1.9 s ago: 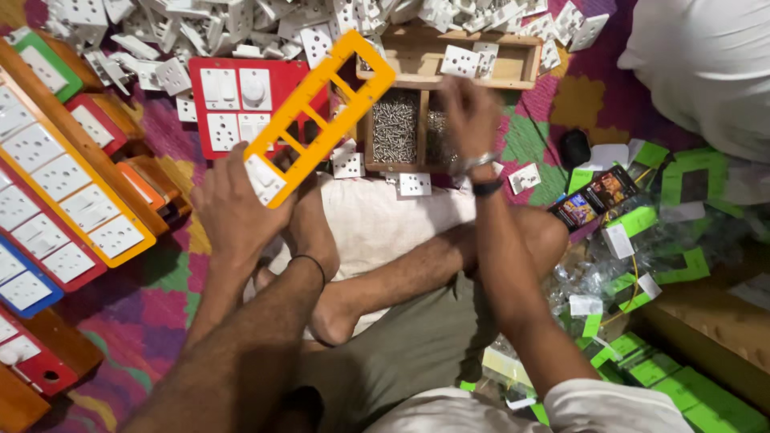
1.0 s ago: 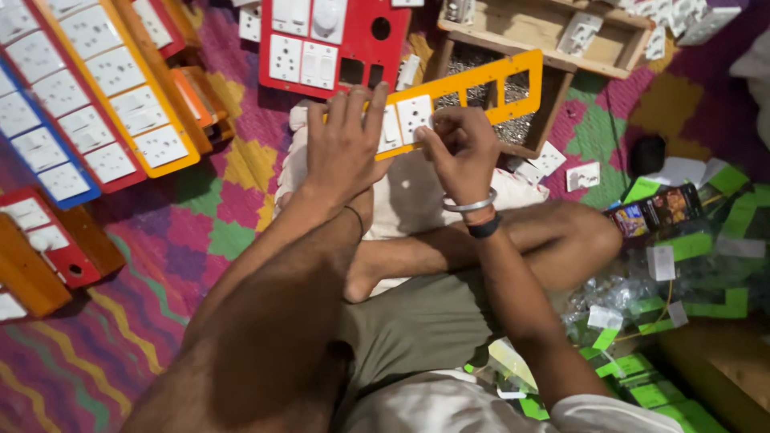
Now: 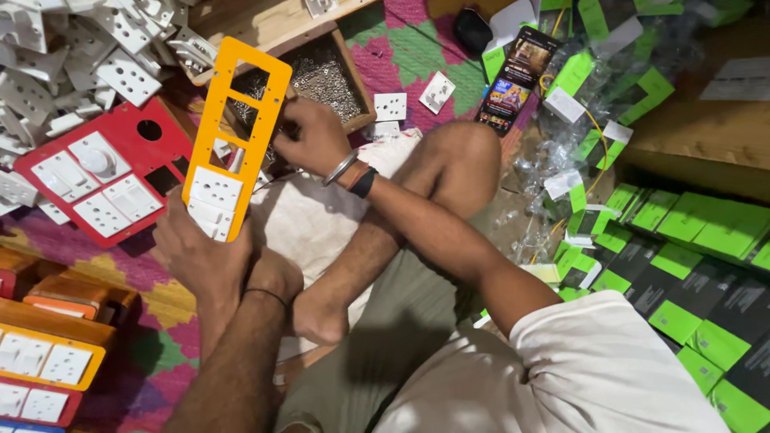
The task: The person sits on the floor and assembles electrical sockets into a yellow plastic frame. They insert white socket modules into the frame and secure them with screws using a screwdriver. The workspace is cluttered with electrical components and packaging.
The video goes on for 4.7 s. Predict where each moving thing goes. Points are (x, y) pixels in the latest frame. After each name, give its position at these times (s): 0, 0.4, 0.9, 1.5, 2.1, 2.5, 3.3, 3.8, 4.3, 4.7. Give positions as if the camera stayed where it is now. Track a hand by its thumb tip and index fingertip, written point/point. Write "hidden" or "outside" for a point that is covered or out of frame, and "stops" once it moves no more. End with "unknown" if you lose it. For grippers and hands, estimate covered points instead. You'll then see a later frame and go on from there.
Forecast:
yellow plastic switchboard frame: (226, 166) (230, 141) (237, 143) (243, 158) (245, 150) (246, 144) (227, 138) (211, 146) (203, 147) (224, 160)
white socket module: (217, 191) (220, 164) (223, 162) (229, 173) (234, 170) (234, 165) (211, 156) (198, 171) (193, 168) (215, 175)
left hand: (237, 207)/(182, 189) (244, 201)/(189, 176) (239, 193)/(170, 161) (250, 191)/(191, 169) (251, 186)/(193, 170) (245, 190)/(194, 168) (238, 189)/(174, 167) (222, 192)/(145, 175) (218, 190)/(136, 171) (221, 203)/(158, 170)
right hand: (278, 134)/(283, 122) (348, 76)/(355, 85) (273, 156)/(270, 149) (257, 182)/(257, 174) (252, 179)/(272, 160) (469, 120)/(479, 106) (435, 57)/(437, 40) (275, 137)/(280, 135) (271, 132)/(281, 129) (230, 162)/(230, 151)

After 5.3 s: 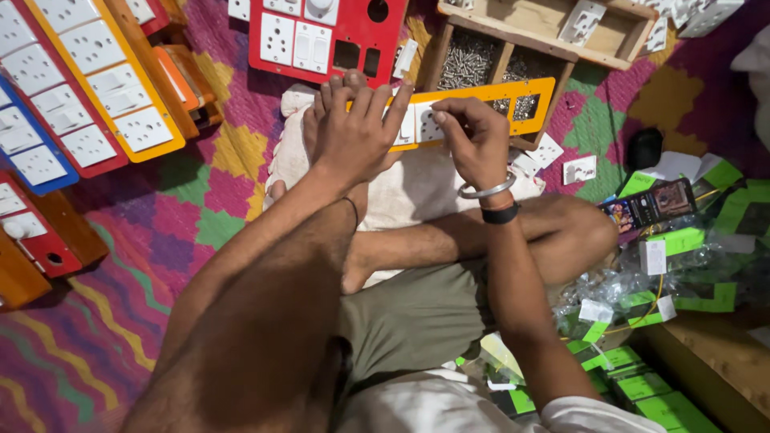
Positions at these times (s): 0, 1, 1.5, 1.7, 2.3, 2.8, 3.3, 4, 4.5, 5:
yellow plastic switchboard frame: (448, 117) (464, 100) (467, 101) (454, 78) (449, 85) (443, 80) (436, 77) (439, 77) (433, 80) (417, 65)
white socket module: (430, 121) (446, 107) (450, 112) (441, 95) (435, 101) (432, 96) (424, 93) (427, 94) (421, 96) (406, 82)
left hand: (399, 141)/(404, 81) (441, 132)/(424, 75) (411, 175)/(453, 132) (411, 168)/(439, 99) (390, 135)/(423, 97) (401, 146)/(403, 76) (399, 153)/(393, 71) (385, 149)/(383, 72) (354, 137)/(377, 84) (347, 125)/(369, 81)
right hand: (443, 119)/(440, 114) (509, 97)/(509, 95) (529, 76)/(506, 84) (563, 69)/(545, 70) (512, 116)/(510, 111) (478, 99)/(478, 97) (451, 109)/(445, 109) (445, 108)/(447, 102) (437, 112)/(448, 110) (416, 144)/(426, 110)

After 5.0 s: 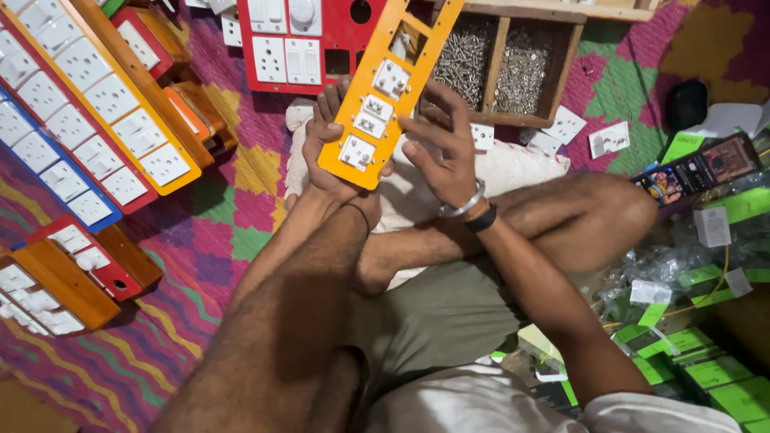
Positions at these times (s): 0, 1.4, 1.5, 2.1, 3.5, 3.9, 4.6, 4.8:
yellow plastic switchboard frame: (399, 60) (434, 82) (460, 89) (432, 108) (429, 98) (385, 74) (410, 76) (406, 73)
white socket module: (391, 79) (422, 101) (450, 107) (425, 129) (421, 121) (380, 90) (404, 98) (399, 96)
left hand: (337, 132)/(355, 85) (337, 153)/(369, 97) (347, 159)/(375, 99) (382, 175)/(411, 110) (370, 169)/(401, 103) (338, 152)/(363, 91) (391, 174)/(380, 80) (356, 164)/(384, 89)
right hand: (404, 142)/(409, 106) (498, 79)/(507, 71) (489, 103)/(495, 93) (437, 122)/(437, 115) (483, 90)/(479, 82) (454, 131)/(453, 125) (510, 87)/(504, 85) (519, 88)/(512, 81)

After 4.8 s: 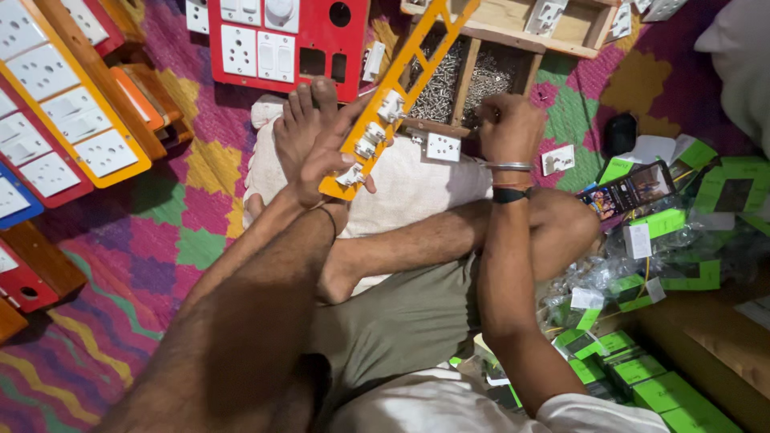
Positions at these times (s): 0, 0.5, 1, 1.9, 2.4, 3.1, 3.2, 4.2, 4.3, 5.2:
yellow plastic switchboard frame: (398, 85) (418, 107) (416, 114) (435, 84) (436, 100) (367, 69) (363, 74) (387, 105) (387, 104) (391, 122)
white socket module: (390, 106) (406, 128) (402, 137) (420, 108) (417, 125) (350, 88) (346, 93) (369, 115) (371, 114) (378, 130)
white socket module: (443, 147) (443, 147) (443, 147) (443, 147) (443, 147) (443, 147) (462, 151) (436, 139) (435, 137) (405, 117)
left hand: (344, 167)/(374, 98) (370, 179)/(395, 112) (370, 181)/(396, 116) (387, 164)/(398, 97) (386, 181)/(410, 109) (356, 139)/(315, 75) (348, 136)/(307, 77) (354, 154)/(327, 84) (356, 152)/(327, 85) (364, 168)/(349, 97)
right hand: (491, 112)/(485, 105) (421, 132)/(422, 122) (417, 133)/(418, 123) (437, 98)/(443, 98) (435, 106)/(452, 105) (488, 119)/(490, 118) (448, 160)/(476, 146) (444, 149)/(455, 125) (441, 153)/(451, 129) (415, 138)/(423, 128)

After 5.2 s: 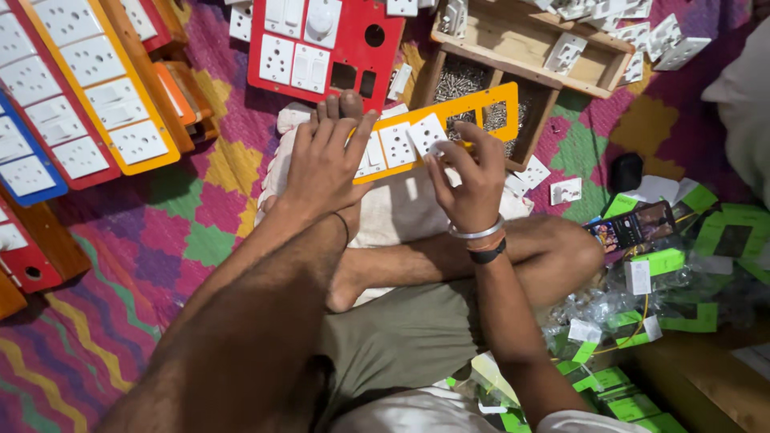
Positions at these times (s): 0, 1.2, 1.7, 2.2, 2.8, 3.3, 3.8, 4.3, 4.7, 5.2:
yellow plastic switchboard frame: (410, 138) (382, 133) (388, 123) (369, 100) (367, 105) (371, 116) (374, 124) (387, 125) (378, 115) (374, 117)
white socket module: (397, 144) hidden (386, 130) (364, 106) (365, 117) (369, 124) (376, 129) (384, 133) (377, 124) (373, 125)
white socket module: (427, 135) (403, 134) (410, 118) (387, 91) (387, 97) (388, 109) (390, 119) (404, 118) (397, 108) (393, 110)
left hand: (379, 179)/(374, 111) (387, 166)/(389, 82) (403, 151)/(389, 68) (395, 131)/(358, 51) (398, 141)/(359, 59) (372, 146)/(362, 78) (377, 145)/(365, 78) (396, 147)/(376, 80) (393, 147)/(366, 75) (404, 148)/(361, 74)
right hand: (433, 156)/(441, 147) (509, 108)/(493, 108) (481, 105)/(481, 101) (508, 103)/(500, 96) (488, 103)/(484, 94) (450, 131)/(445, 124) (404, 137)/(406, 134) (412, 131)/(425, 134) (455, 106)/(479, 105) (463, 114)/(466, 98)

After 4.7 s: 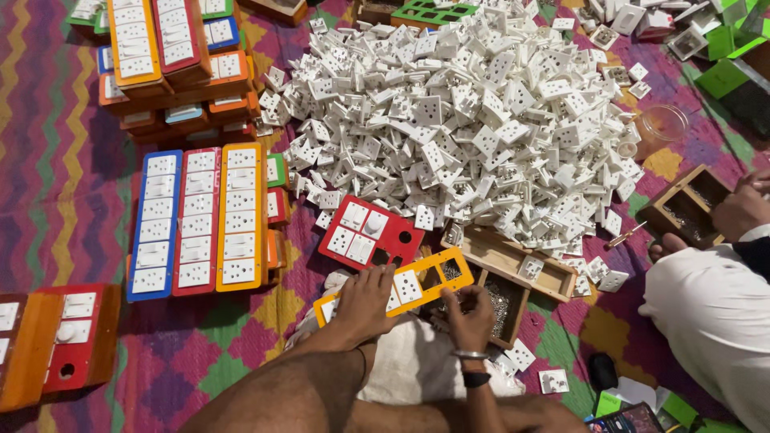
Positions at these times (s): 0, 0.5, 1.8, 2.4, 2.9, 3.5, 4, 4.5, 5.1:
yellow plastic switchboard frame: (393, 290) (390, 292) (392, 316) (398, 304) (400, 309) (402, 312) (398, 285) (396, 304) (405, 307)
white socket module: (392, 296) (389, 298) hidden hidden (390, 317) (395, 314) (392, 295) (388, 316) (397, 317)
white socket module: (408, 285) (405, 287) (405, 318) (410, 300) (410, 307) (417, 305) (406, 275) (404, 297) (413, 299)
left hand: (402, 315)/(389, 264) (410, 316)/(385, 264) (383, 338)/(400, 288) (398, 329)/(400, 278) (397, 340)/(400, 294) (393, 341)/(423, 317) (384, 295)/(396, 268) (358, 301)/(386, 286) (400, 342)/(394, 290)
right hand: (446, 293)/(462, 294) (452, 303)/(453, 292) (410, 307)/(413, 305) (469, 300)/(472, 295) (470, 298)/(466, 292) (479, 300)/(471, 295) (479, 325)/(477, 315) (474, 314)/(474, 314) (432, 307)/(428, 308)

